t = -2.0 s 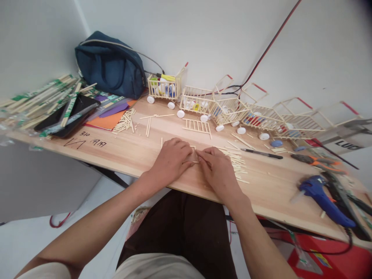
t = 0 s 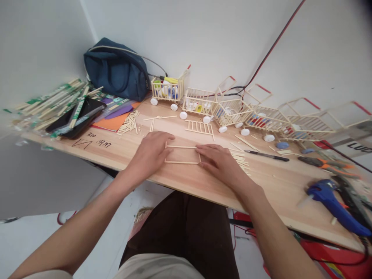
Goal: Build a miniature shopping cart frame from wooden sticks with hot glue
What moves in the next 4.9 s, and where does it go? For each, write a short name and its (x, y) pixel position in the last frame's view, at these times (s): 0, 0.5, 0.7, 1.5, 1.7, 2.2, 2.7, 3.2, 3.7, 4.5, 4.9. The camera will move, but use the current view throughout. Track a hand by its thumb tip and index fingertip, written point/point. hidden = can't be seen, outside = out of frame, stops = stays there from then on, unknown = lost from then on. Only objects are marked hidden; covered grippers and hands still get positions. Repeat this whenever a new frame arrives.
long wooden stick: (181, 147) (187, 143) (188, 143) hidden hidden hidden hidden hidden hidden hidden hidden
medium wooden stick: (166, 150) (171, 144) (172, 144) hidden hidden hidden hidden hidden hidden hidden hidden
left hand: (171, 148)/(175, 141) (167, 149)/(170, 138) (171, 153)/(175, 138) (197, 157)/(198, 144) (200, 155)/(196, 151) (200, 159)/(196, 151) stops
right hand: (201, 162)/(194, 151) (204, 160)/(199, 149) (203, 161)/(200, 149) (204, 159)/(200, 148) (204, 158)/(201, 148) (204, 158)/(202, 147) (203, 158)/(204, 144) (215, 157)/(207, 146) (214, 160)/(203, 153) (211, 161)/(200, 156) (216, 158)/(207, 149)

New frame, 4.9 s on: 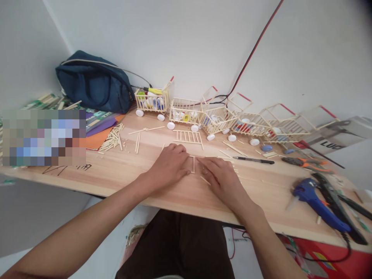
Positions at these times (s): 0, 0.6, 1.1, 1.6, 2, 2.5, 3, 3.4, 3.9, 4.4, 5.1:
blue hot glue gun: (311, 193) (311, 193) (311, 193) (311, 193) (311, 193) (311, 193) (311, 193) (311, 193) (315, 192) (281, 177) (229, 155)
right hand: (206, 170)/(197, 160) (208, 173)/(193, 166) (209, 170)/(198, 163) (209, 173)/(193, 166) (212, 169)/(202, 160) (268, 173)/(261, 168) (329, 201)/(325, 202) (340, 206)/(341, 212) (313, 201)/(317, 193) unknown

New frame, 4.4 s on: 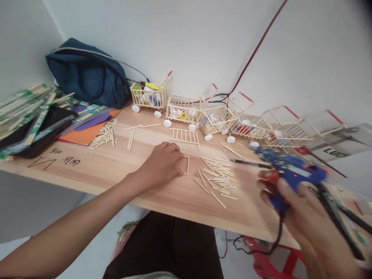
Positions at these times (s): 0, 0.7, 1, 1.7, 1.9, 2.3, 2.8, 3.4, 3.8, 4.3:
blue hot glue gun: (278, 185) (222, 158) stops
left hand: (182, 172)/(183, 160) (183, 173)/(184, 159) (183, 172)/(184, 158) (184, 154)/(184, 158) (185, 155)/(184, 158) (187, 154)/(185, 159) (178, 155)/(178, 157) (182, 150)/(181, 155) stops

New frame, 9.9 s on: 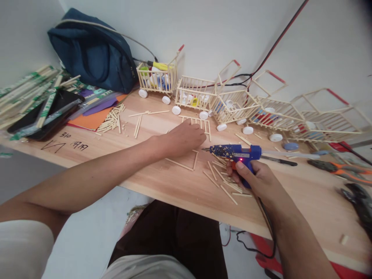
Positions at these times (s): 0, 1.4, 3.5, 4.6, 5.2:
ladder-shaped stick panel: (196, 126) (196, 126) (196, 126) (189, 119) (187, 121)
left hand: (196, 142)/(195, 143) (194, 142)/(193, 147) (87, 178)/(98, 179) (194, 132)/(192, 131) (186, 150)/(191, 151)

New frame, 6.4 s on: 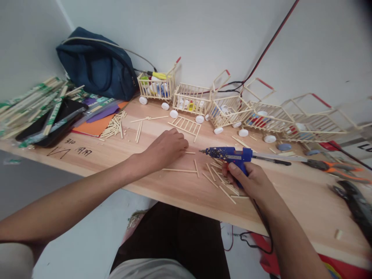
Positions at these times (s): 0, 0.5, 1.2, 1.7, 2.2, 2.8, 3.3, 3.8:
blue hot glue gun: (235, 157) (233, 162) (232, 162) (234, 163) (240, 165) (248, 166) (254, 176) (256, 182)
short wooden stick: (196, 168) (196, 168) (196, 168) (196, 168) (198, 171) (192, 151) (190, 162) (186, 166)
left hand: (185, 150)/(183, 153) (188, 152)/(187, 154) (190, 152)/(188, 154) (191, 151)/(192, 153) (201, 164)/(196, 167) (183, 148)/(190, 151) (186, 162)/(189, 162) (183, 163)/(187, 164)
right hand: (228, 164)/(225, 173) (224, 168)/(225, 179) (223, 169)/(224, 178) (224, 170)/(224, 177) (231, 173)/(230, 182) (236, 173)/(232, 183) (240, 182)/(229, 193) (239, 193)/(233, 208)

